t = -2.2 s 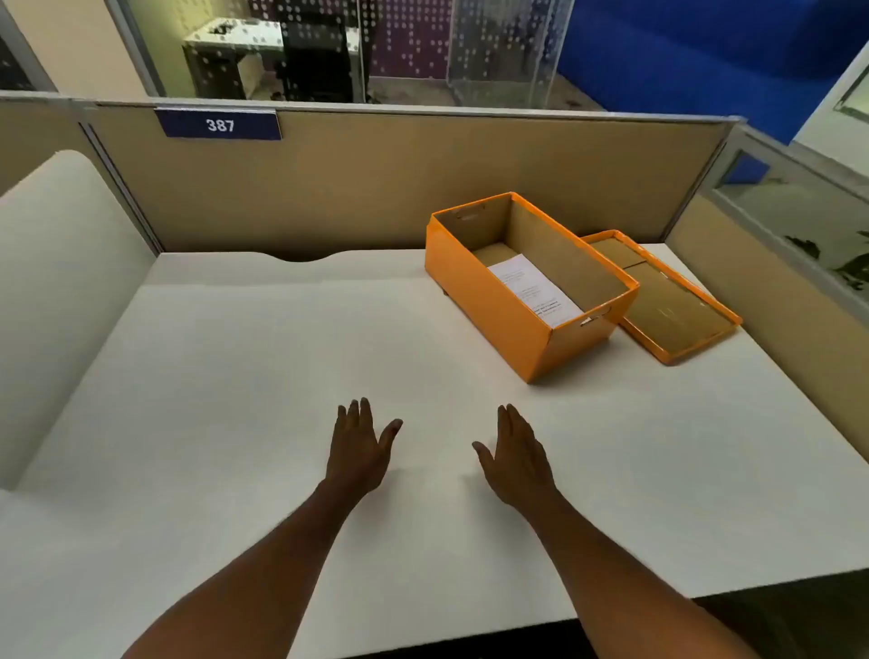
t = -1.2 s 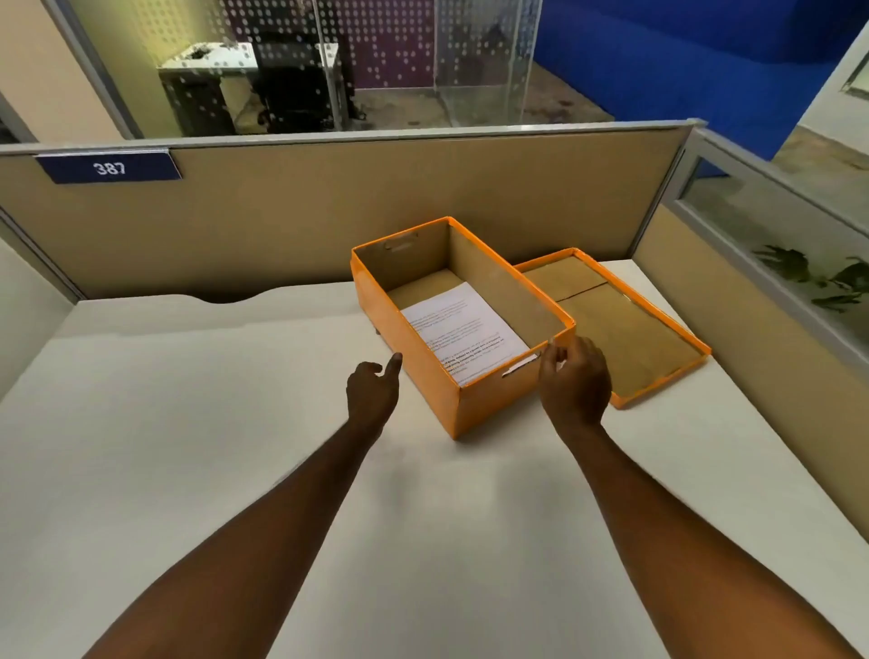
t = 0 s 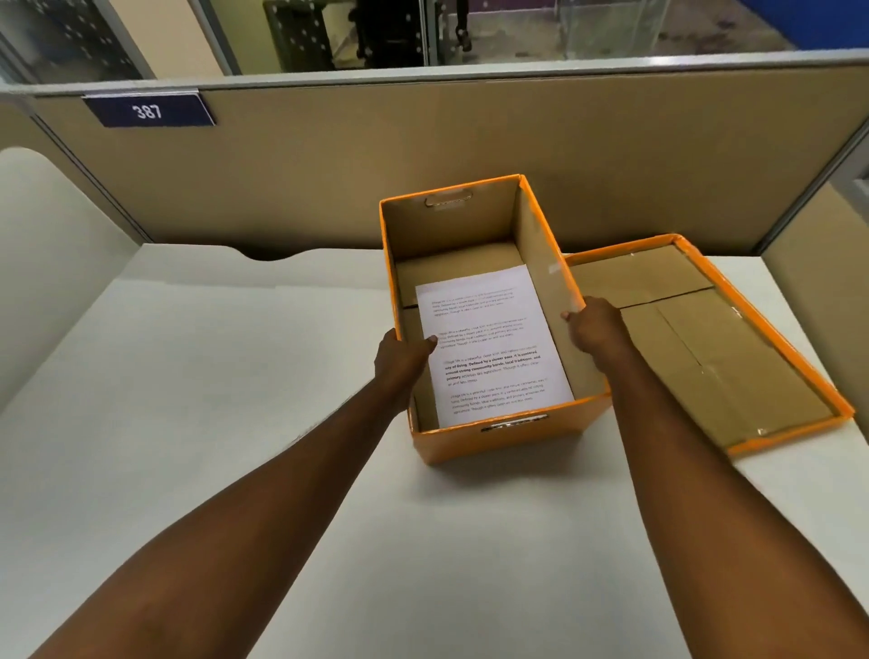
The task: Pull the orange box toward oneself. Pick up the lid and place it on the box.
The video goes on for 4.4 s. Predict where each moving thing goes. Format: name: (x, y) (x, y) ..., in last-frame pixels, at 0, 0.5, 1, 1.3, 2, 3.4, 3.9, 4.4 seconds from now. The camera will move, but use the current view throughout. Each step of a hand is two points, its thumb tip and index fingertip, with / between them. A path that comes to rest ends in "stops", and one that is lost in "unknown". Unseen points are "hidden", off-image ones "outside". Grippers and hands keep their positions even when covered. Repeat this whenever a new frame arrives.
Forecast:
orange cardboard box: (486, 323) (413, 394) (320, 469) (309, 494) (311, 508) (322, 497) (294, 451) (294, 451)
left hand: (434, 337)/(408, 334) (308, 418)/(314, 404) (196, 493)/(211, 477) (178, 522)/(197, 489) (180, 529)/(193, 502) (180, 521)/(163, 494) (248, 500)/(263, 467) (529, 465)/(497, 504)
right hand: (564, 312)/(577, 310) (503, 419)/(511, 411) (395, 532)/(408, 512) (374, 566)/(393, 546) (364, 573)/(390, 553) (347, 550)/(396, 549) (448, 489)/(459, 512) (542, 475)/(580, 464)

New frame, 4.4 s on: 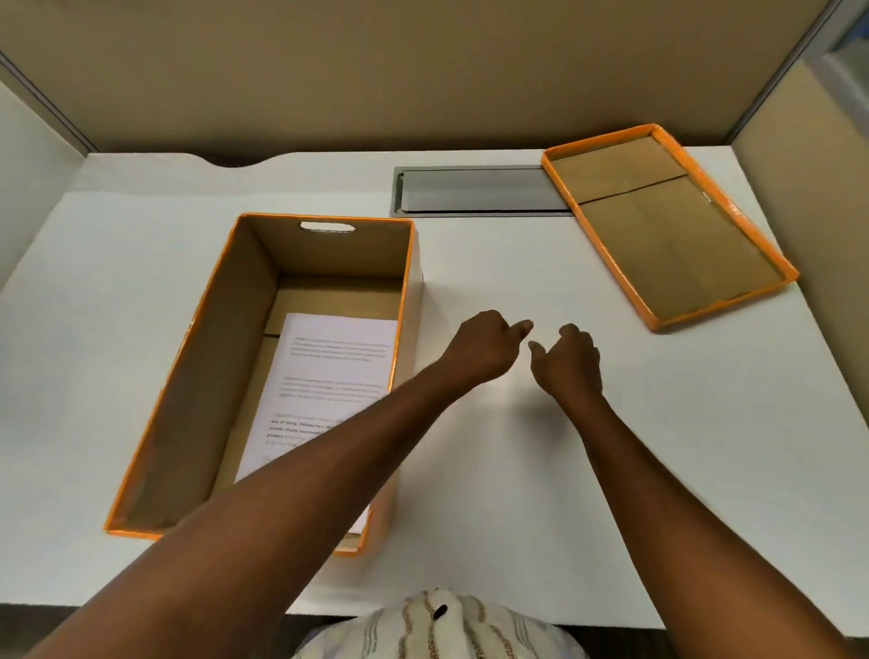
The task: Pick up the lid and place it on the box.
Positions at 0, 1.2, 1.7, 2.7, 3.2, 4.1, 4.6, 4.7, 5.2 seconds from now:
orange box lid: (665, 224) (659, 231) (640, 254) (599, 291) (433, 264) (289, 383) (282, 385) (284, 382) (291, 352)
left hand: (527, 318)/(501, 350) (616, 238)/(605, 256) (584, 282)/(585, 282) (557, 287)/(525, 310) (454, 306)/(412, 338) (124, 346)/(147, 330) (150, 377)/(147, 336) (152, 375)/(152, 334) (174, 336)/(178, 306)
right hand: (534, 340)/(567, 331) (708, 207)/(752, 203) (714, 258)/(736, 256) (711, 303)/(704, 298) (402, 354)/(442, 318) (348, 420)/(400, 408) (316, 456)/(387, 419) (323, 443)/(388, 413) (329, 392)/(387, 376)

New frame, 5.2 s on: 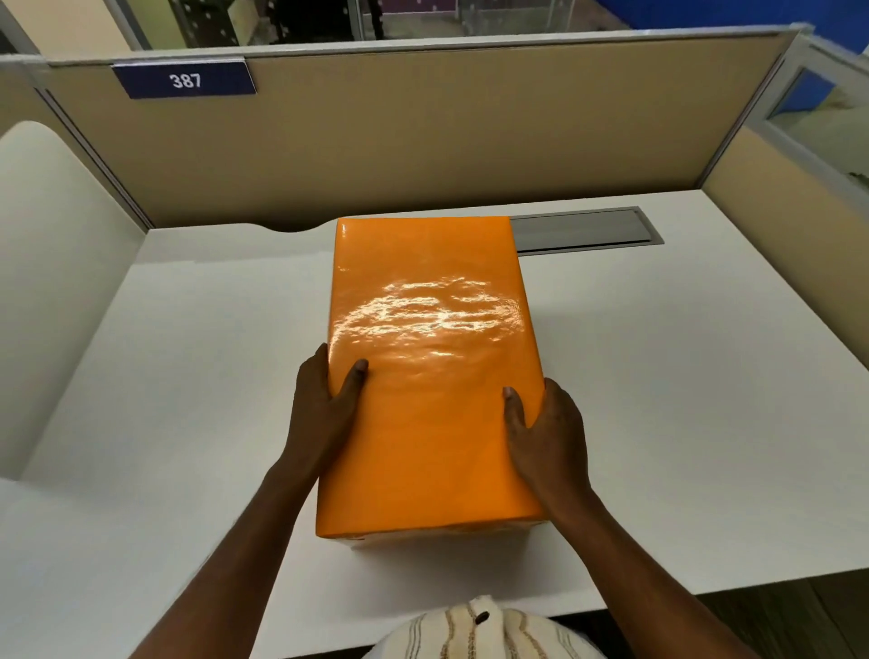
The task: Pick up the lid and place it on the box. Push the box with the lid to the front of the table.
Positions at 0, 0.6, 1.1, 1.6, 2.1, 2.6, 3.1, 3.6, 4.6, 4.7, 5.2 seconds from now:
orange cardboard box: (437, 535) (437, 535) (437, 532) (436, 528) (435, 525) (443, 523) (443, 525) (446, 527) (229, 381) (213, 371) (155, 349)
orange box lid: (429, 372) (426, 371) (432, 372) (433, 375) (433, 370) (430, 374) (439, 377) (441, 380) (197, 250) (178, 243) (120, 227)
left hand: (360, 357)/(340, 337) (367, 355)/(329, 339) (373, 298)/(338, 270) (377, 305)/(340, 277) (351, 299)/(338, 301) (319, 395)/(324, 387) (331, 426)/(345, 436) (330, 464)/(331, 437) (100, 323)/(99, 310) (79, 315)/(78, 305) (28, 296)/(25, 289)
right hand: (509, 388)/(536, 376) (502, 379)/(543, 367) (456, 297)/(488, 264) (453, 301)/(485, 270) (466, 296)/(496, 285) (521, 370)/(542, 353) (518, 409)/(531, 393) (542, 423)/(540, 389) (289, 283)/(309, 268) (267, 272)/(287, 259) (207, 255)/(225, 244)

